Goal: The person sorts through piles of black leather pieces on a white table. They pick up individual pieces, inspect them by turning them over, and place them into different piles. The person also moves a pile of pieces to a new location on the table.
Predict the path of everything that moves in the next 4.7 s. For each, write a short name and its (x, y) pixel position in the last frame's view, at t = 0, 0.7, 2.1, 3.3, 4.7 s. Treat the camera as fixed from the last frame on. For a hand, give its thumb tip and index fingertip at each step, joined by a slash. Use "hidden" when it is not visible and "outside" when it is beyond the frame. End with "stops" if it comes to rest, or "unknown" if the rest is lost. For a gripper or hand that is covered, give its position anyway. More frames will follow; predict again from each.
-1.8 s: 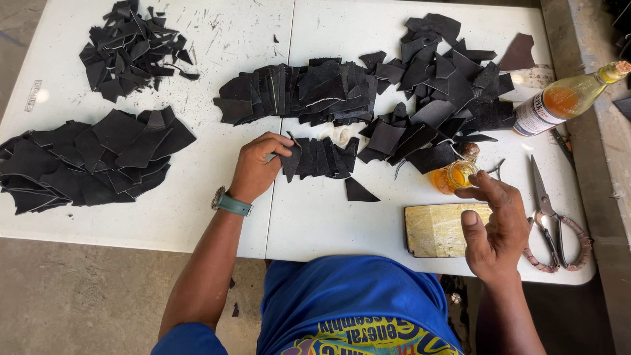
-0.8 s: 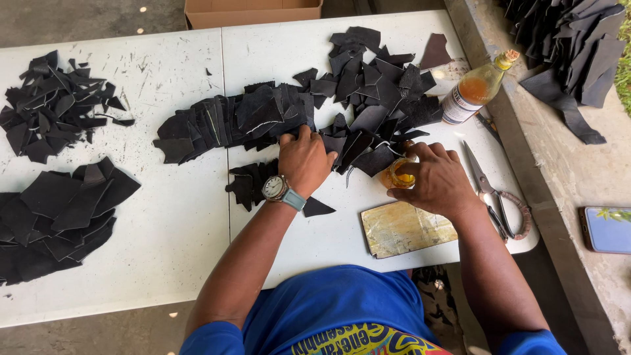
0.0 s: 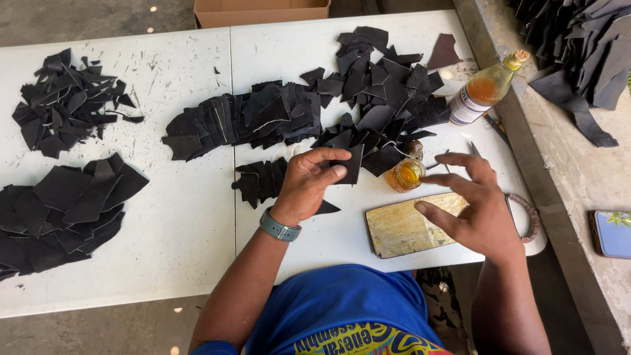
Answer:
squarish black leather piece: (346, 165) (365, 179) (359, 188) hidden (235, 194)
tapered four-sided black leather piece: hidden hidden hidden (334, 149) (355, 175)
left hand: (344, 170)/(348, 153) (356, 191)/(363, 164) (351, 197)/(357, 171) (276, 190)/(268, 173) (356, 190)/(332, 154)
right hand: (417, 211)/(423, 182) (385, 231)/(380, 190) (377, 219)/(379, 177) (417, 192)/(418, 176) (365, 208)/(408, 154)

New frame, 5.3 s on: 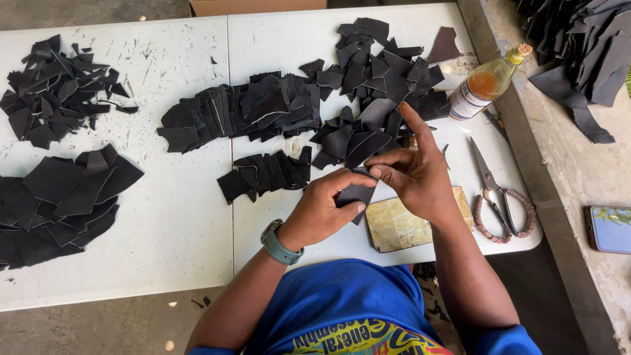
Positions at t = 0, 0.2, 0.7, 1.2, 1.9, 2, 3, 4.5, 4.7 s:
tapered four-sided black leather piece: (355, 194) (346, 194) (349, 194) (346, 195) (350, 185) (350, 181) (348, 178) (345, 184) (337, 185)
left hand: (362, 206)/(371, 179) (357, 190)/(361, 167) (354, 197)/(357, 162) (350, 192)/(354, 159) (354, 200)/(354, 160) (354, 199)/(353, 156) (345, 199)/(348, 153) (343, 198)/(335, 149) (334, 191)/(321, 145)
right hand: (375, 171)/(407, 110) (423, 175)/(420, 132) (392, 206)/(378, 155) (375, 223)/(365, 182) (400, 225)/(369, 173) (396, 227)/(368, 173) (371, 257)/(362, 214) (413, 199)/(407, 155) (399, 207)/(390, 167)

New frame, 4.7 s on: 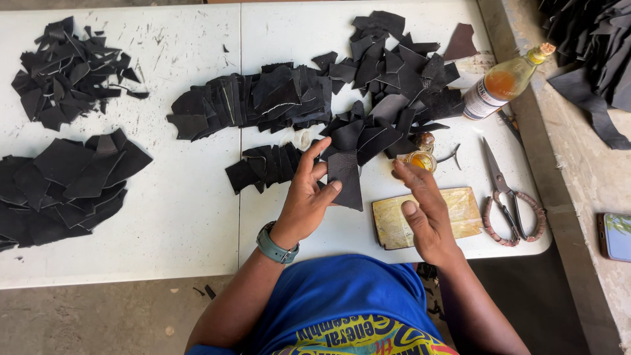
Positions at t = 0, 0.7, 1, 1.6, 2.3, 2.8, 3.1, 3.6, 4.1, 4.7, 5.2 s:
tapered four-sided black leather piece: (344, 179) (220, 177) (258, 200) (266, 211) (275, 203) (297, 214) stops
small triangular black leather piece: hidden (323, 193) (323, 193) (323, 193) (324, 188) (335, 187) stops
pointed curved black leather piece: hidden hidden hidden hidden (346, 141) (346, 141) (352, 137) (355, 133) (368, 173) (360, 176) (362, 184)
left hand: (340, 186)/(328, 139) (231, 178)/(226, 170) (264, 210)/(267, 208) (269, 211)/(261, 196) (281, 211)/(281, 209) (313, 214)/(318, 193) (343, 144)/(338, 132) (344, 139)/(346, 122) (355, 161)/(354, 139) (357, 164)/(356, 146) (357, 173)/(362, 157)
right hand: (405, 204)/(397, 164) (411, 198)/(409, 159) (405, 197)/(410, 158) (409, 197)/(417, 160) (338, 218)/(338, 170) (422, 195)/(427, 163) (407, 195)/(416, 172) (421, 193)/(424, 165) (444, 178)/(491, 131) (412, 195)/(415, 144) (389, 212)/(391, 157)

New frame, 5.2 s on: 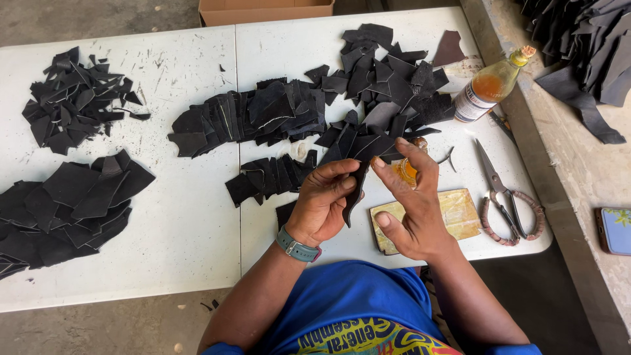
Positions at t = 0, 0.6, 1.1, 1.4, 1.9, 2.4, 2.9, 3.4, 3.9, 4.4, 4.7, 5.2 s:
pointed curved black leather piece: (355, 190) (350, 179) (347, 172) (346, 172) (262, 170) (266, 171) (232, 171) (251, 180) (236, 187) stops
large triangular black leather piece: hidden hidden hidden hidden (368, 153) (368, 153) (368, 153) (368, 153) (387, 148) (370, 133) (381, 175) (373, 159)
left hand: (349, 179)/(353, 164) (344, 185)/(345, 157) (349, 194)/(346, 143) (347, 194)/(346, 142) (254, 176)/(257, 173) (275, 184)/(278, 183) (223, 186)/(225, 185) (240, 191)/(244, 177) (368, 149)/(383, 135) (379, 134)/(378, 121) (377, 169)/(371, 129) (376, 178)/(371, 140)
right hand: (378, 216)/(379, 163) (387, 242)/(374, 199) (382, 239)/(370, 200) (375, 247)/(369, 206) (422, 223)/(425, 186) (410, 212)/(420, 178) (409, 206)/(419, 177) (426, 194)/(433, 172) (422, 189)/(421, 176) (429, 191)/(436, 173) (441, 187)/(498, 145) (383, 178)/(436, 120)

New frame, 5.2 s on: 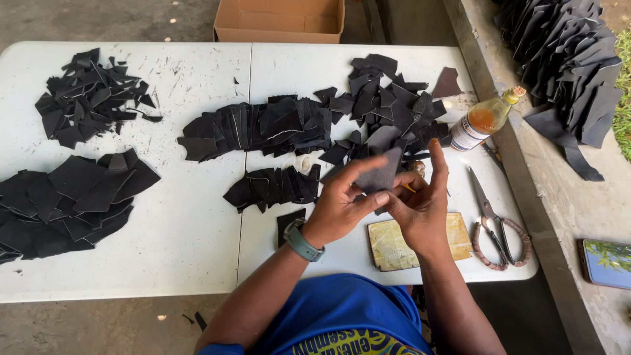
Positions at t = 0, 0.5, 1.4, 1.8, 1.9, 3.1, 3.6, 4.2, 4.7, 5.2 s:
large triangular black leather piece: (380, 176) (380, 193) (368, 183) (370, 196) (370, 199) (364, 191) (364, 203) (355, 200) (352, 203) (290, 216)
left hand: (380, 195)/(378, 159) (368, 204)/(377, 170) (357, 201)/(366, 166) (357, 214)/(369, 175) (358, 215)/(369, 177) (354, 204)/(363, 169) (351, 219)/(364, 183) (327, 187)/(339, 162) (347, 206)/(342, 170) (281, 229)/(284, 230)
right hand: (386, 196)/(437, 146) (412, 219)/(407, 165) (376, 255)/(371, 213) (391, 223)/(396, 178) (397, 221)/(400, 175) (374, 263)/(364, 221) (387, 219)/(390, 178) (449, 210)/(446, 168) (441, 214)/(438, 175) (435, 213)/(435, 178)

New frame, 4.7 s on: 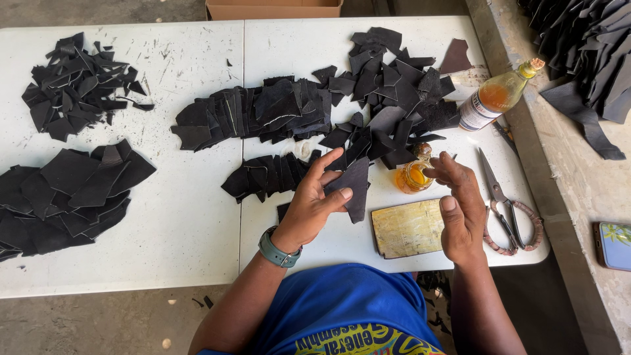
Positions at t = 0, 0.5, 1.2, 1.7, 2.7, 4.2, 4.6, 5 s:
large triangular black leather piece: (352, 187) (287, 202) (226, 169) (236, 181) (231, 183) stops
narrow black leather strip: hidden hidden hidden hidden (365, 138) (352, 143) (342, 155) (342, 153)
left hand: (346, 190)/(341, 152) (278, 215)/(281, 217) (218, 181)/(220, 179) (223, 185)/(233, 174) (371, 164)/(368, 150) (356, 151)/(351, 149) (343, 164)/(344, 143) (339, 167)/(340, 142)
right hand: (447, 198)/(444, 155) (441, 197)/(442, 158) (434, 194)/(435, 162) (428, 191)/(437, 168) (422, 190)/(424, 176) (407, 195)/(413, 176) (423, 209)/(428, 184) (450, 209)/(452, 180)

